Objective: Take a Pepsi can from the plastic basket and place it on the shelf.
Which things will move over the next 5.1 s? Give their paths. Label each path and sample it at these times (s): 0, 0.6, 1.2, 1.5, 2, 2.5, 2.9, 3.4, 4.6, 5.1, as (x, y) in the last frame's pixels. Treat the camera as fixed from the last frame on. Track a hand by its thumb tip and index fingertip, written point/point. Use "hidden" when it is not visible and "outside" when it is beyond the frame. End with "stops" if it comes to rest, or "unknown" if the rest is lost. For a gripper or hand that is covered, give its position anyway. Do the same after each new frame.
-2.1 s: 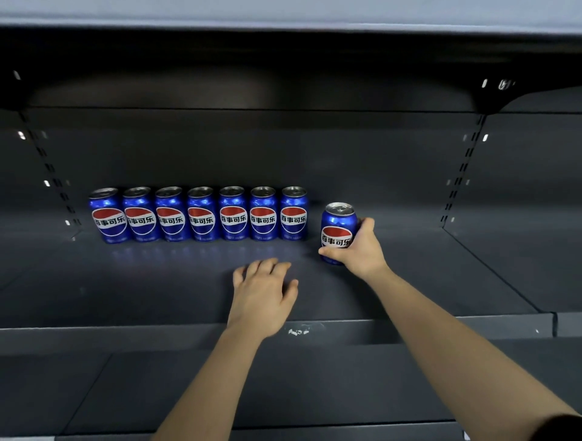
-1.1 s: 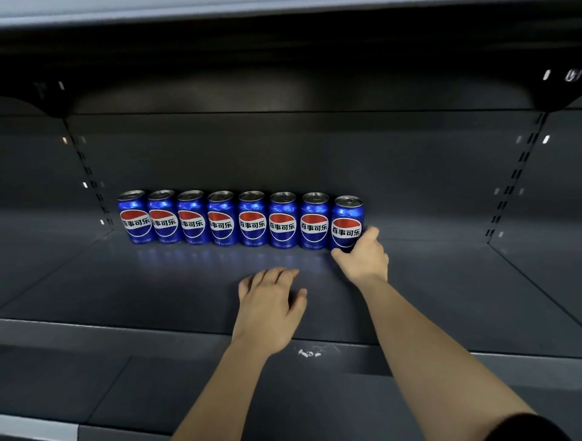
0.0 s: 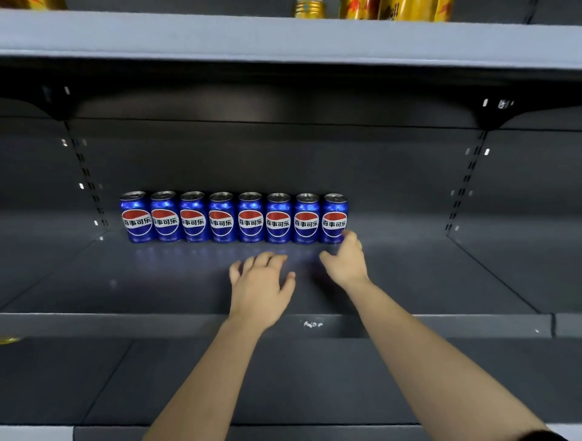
left hand: (290, 269)/(284, 249) (174, 369)/(182, 334) outside outside outside outside outside outside outside outside
right hand: (324, 256)/(342, 236) (224, 346)/(235, 338) outside outside outside outside outside outside outside outside

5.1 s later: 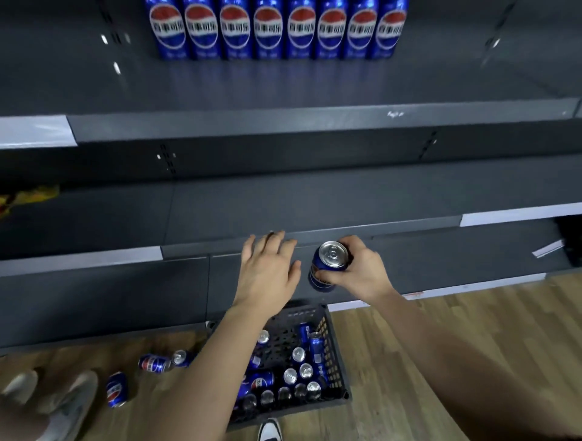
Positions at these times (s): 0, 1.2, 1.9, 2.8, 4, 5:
blue Pepsi can: (329, 265) (459, 59) (482, 51) (440, 34) (422, 26) (418, 25)
left hand: (295, 261)/(290, 240) (399, 92)/(394, 64) (428, 62)/(420, 43) (414, 72)/(402, 56) (408, 71)/(396, 53) (412, 71)/(399, 58)
right hand: (317, 276)/(335, 249) (452, 50)/(483, 22) (471, 51)/(497, 23) (424, 48)/(446, 33) (407, 49)/(430, 31) (414, 45)/(436, 40)

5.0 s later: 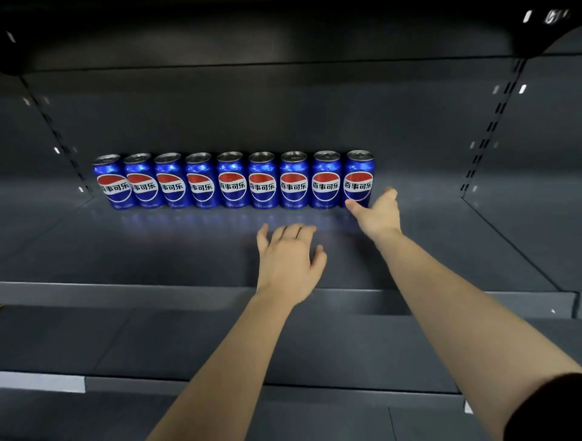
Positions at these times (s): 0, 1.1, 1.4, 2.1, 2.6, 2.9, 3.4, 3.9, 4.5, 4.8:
left hand: (319, 244)/(312, 225) (145, 391)/(159, 357) outside/(166, 413) outside outside outside outside outside outside outside
right hand: (349, 202)/(382, 193) (224, 378)/(250, 354) (222, 440)/(244, 417) outside outside outside outside outside outside outside

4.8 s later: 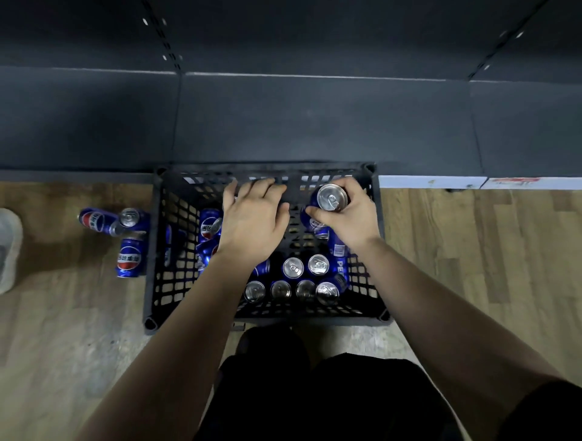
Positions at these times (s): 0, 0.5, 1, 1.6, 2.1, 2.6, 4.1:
blue Pepsi can: (326, 208) outside hidden hidden hidden hidden hidden
left hand: (283, 203)/(279, 190) outside unknown
right hand: (307, 211)/(327, 194) outside unknown

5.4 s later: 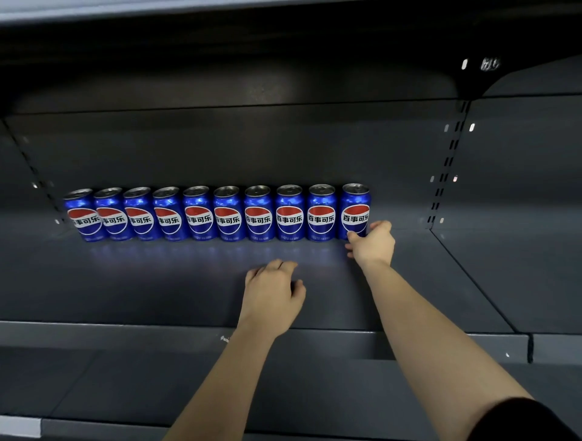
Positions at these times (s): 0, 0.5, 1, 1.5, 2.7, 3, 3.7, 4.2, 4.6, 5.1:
left hand: (299, 276)/(296, 257) (298, 275)/(296, 259) (227, 301)/(232, 280) (91, 402)/(115, 369) outside outside outside outside stops
right hand: (354, 235)/(370, 230) (346, 241)/(363, 231) (298, 276)/(304, 269) (157, 392)/(173, 362) outside outside outside outside outside outside

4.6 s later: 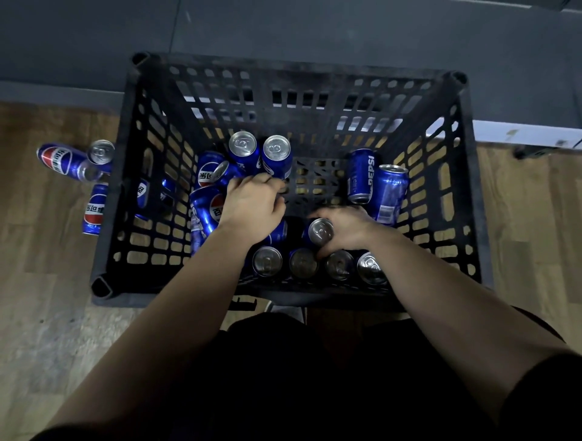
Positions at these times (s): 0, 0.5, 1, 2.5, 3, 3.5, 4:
blue Pepsi can: (318, 233) (319, 223) (333, 175) hidden hidden hidden hidden
left hand: (280, 195)/(282, 182) (278, 195)/(279, 179) (288, 136)/(291, 120) unknown
right hand: (314, 258)/(309, 212) (315, 244)/(316, 209) (324, 189)/(330, 156) unknown

